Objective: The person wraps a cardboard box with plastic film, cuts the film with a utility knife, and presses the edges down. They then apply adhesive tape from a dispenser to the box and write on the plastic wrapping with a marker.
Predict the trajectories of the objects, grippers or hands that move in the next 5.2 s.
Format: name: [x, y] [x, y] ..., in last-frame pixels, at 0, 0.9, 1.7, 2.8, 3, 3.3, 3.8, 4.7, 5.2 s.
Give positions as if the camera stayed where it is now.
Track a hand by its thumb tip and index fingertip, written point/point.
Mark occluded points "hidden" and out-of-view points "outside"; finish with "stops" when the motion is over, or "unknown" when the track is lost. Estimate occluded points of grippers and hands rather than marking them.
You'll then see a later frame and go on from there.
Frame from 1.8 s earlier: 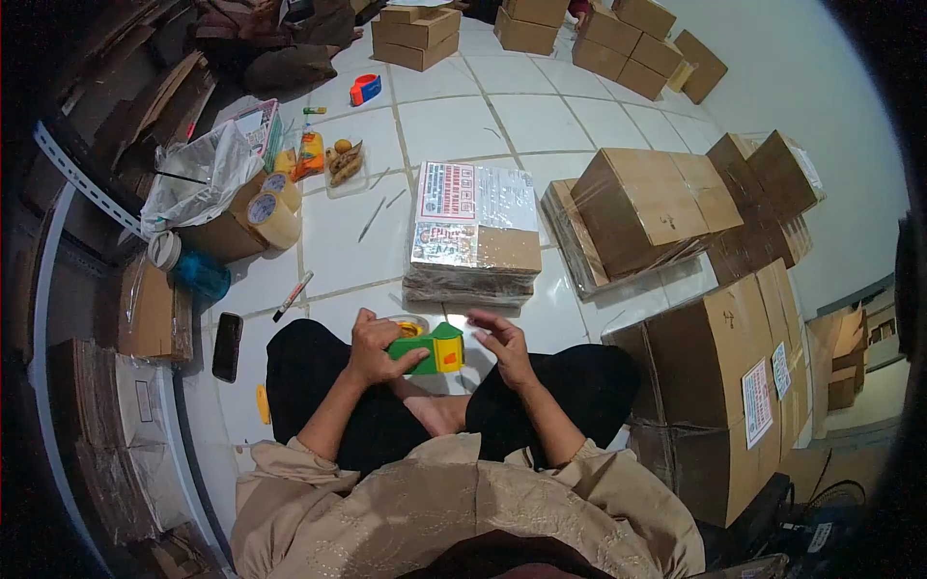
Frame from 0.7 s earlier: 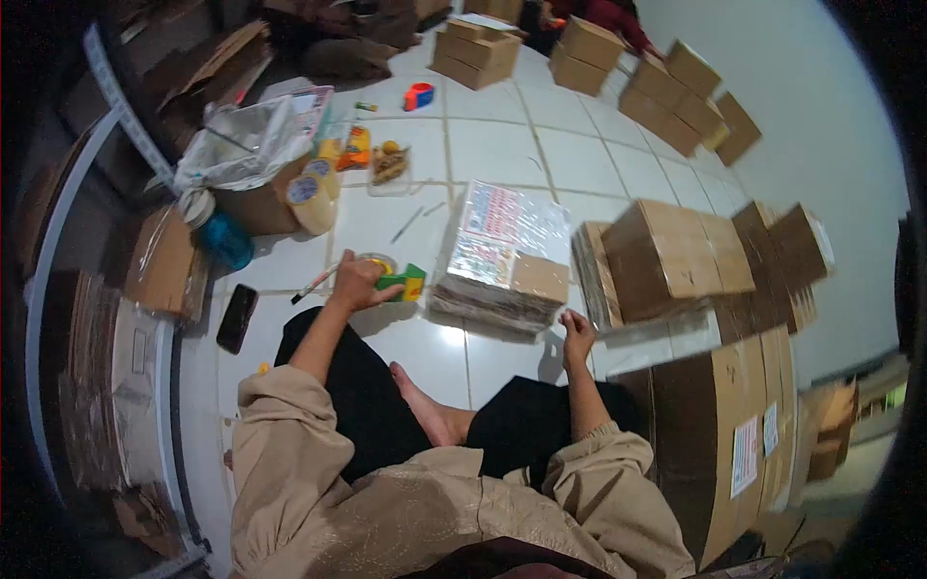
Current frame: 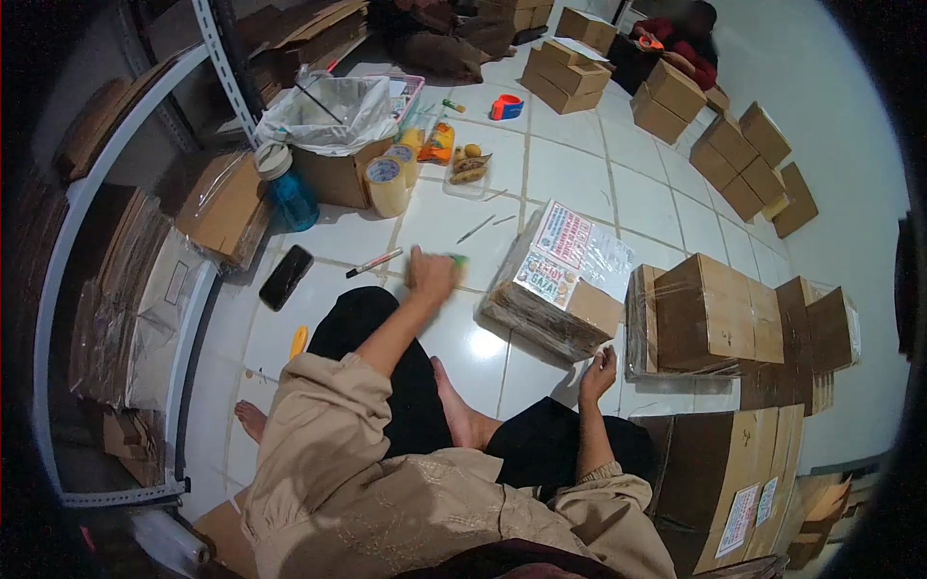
green and yellow tape dispenser: [455, 263] [413, 244] stops
plastic-wrapped box with printed labels: [562, 281] [564, 282] [538, 308] [529, 299] [531, 298] [555, 318] stops
white marker with red lettering: [375, 262] [375, 262] [375, 262] [463, 255] [459, 262] [472, 328] [465, 290] [542, 308] [591, 255]
black marker cap: [352, 272] [352, 272] [352, 272] hidden hidden hidden [489, 338] [554, 352] [607, 331]
left hand: [460, 272]/[437, 272] [503, 265]/[508, 262] [461, 285]/[460, 278] [463, 266]/[456, 262] [464, 277]/[469, 283] [484, 337]/[486, 348] [495, 304]/[491, 325] [562, 323]/[555, 325] [613, 266]/[611, 243]
right hand: [603, 352]/[604, 346] [617, 343]/[598, 330] [586, 394]/[559, 379] [565, 365]/[546, 358] [583, 352]/[559, 347] [624, 318]/[589, 325] [634, 336]/[626, 332] [562, 354]/[557, 358] [601, 336]/[611, 332]

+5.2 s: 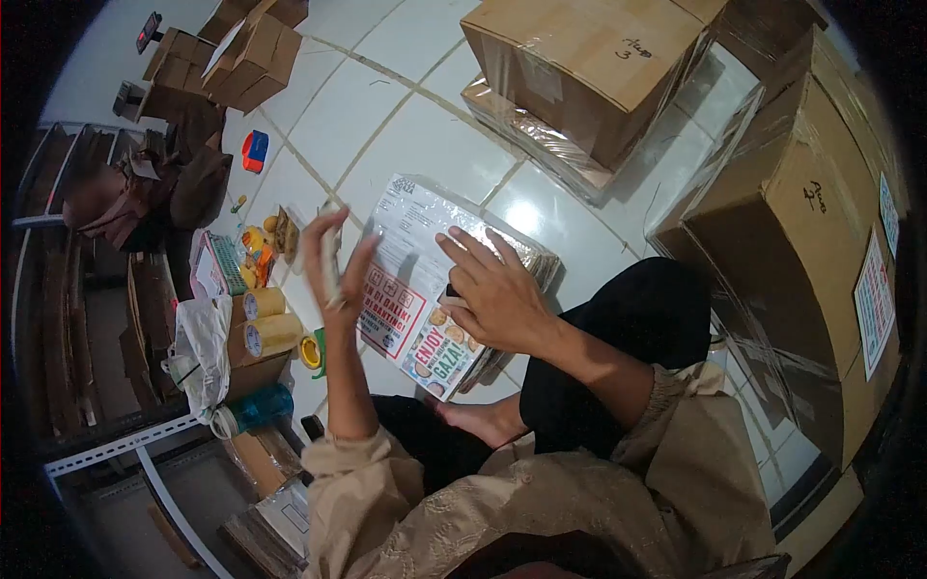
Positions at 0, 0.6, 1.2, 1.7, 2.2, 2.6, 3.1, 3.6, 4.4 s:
white marker with red lettering: [332, 268] [366, 215] [306, 303] [325, 296] [316, 301] [357, 342] [366, 379] [387, 494] [452, 553]
black marker cap: [452, 291] [452, 293] [483, 245] [484, 248] [484, 248] [456, 314] [442, 371] hidden hidden
left hand: [361, 238]/[330, 223] [404, 201]/[379, 191] [324, 266]/[327, 278] [347, 257]/[348, 277] [330, 260]/[337, 283] [361, 305]/[384, 318] [415, 349]/[407, 382] [424, 478]/[420, 475] [434, 535]/[447, 520]
right hand: [451, 306]/[460, 281] [455, 303]/[460, 273] [485, 255]/[483, 232] [486, 258]/[484, 232] [481, 259]/[484, 235] [448, 323]/[450, 299] [442, 386]/[451, 360] [447, 523]/[468, 525] [481, 560]/[491, 531]

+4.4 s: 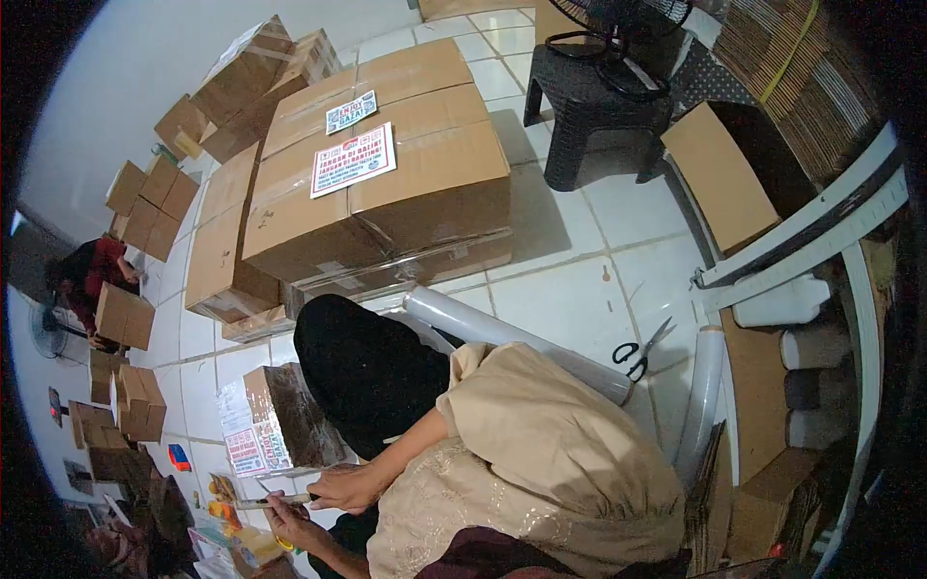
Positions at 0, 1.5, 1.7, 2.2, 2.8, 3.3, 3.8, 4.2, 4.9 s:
white marker with red lettering: [275, 501] [229, 480] [209, 484] [196, 550] [203, 554] [197, 551] hidden hidden hidden
white marker with black markings: hidden hidden hidden hidden hidden hidden hidden [205, 549] [162, 499]
left hand: [267, 499]/[281, 496] [238, 484]/[231, 485] [216, 488]/[210, 488] [199, 544]/[202, 554] [206, 550]/[207, 561] [195, 544]/[204, 556] [198, 534]/[200, 536] [207, 537]/[209, 542] [157, 516]/[162, 520]
right hand: [314, 510]/[323, 497] [192, 425]/[191, 417] [216, 426]/[210, 412] stops

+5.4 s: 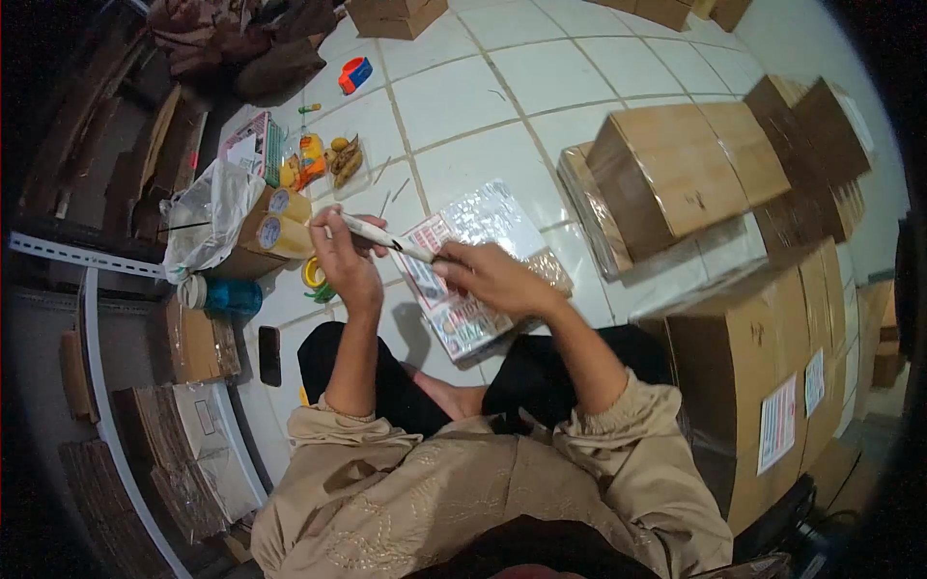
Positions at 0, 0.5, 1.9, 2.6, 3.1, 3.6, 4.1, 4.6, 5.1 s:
white marker with black markings: [385, 239] [401, 361] [383, 245] [395, 223] [408, 235] [404, 241] [411, 242] [408, 250] [416, 256]
black marker cap: [439, 261] hidden [426, 282] [554, 218] stops
left hand: [331, 216]/[338, 208] [433, 385]/[439, 382] [404, 254]/[407, 254] [413, 214]/[409, 208] [431, 223]/[425, 222] [426, 226]/[421, 228] [433, 226]/[427, 228] [430, 236]/[427, 238] [437, 243]/[434, 244]
right hand: [439, 263]/[444, 266] [443, 399]/[446, 413] [425, 293]/[431, 298] [548, 237]/[560, 227] stops

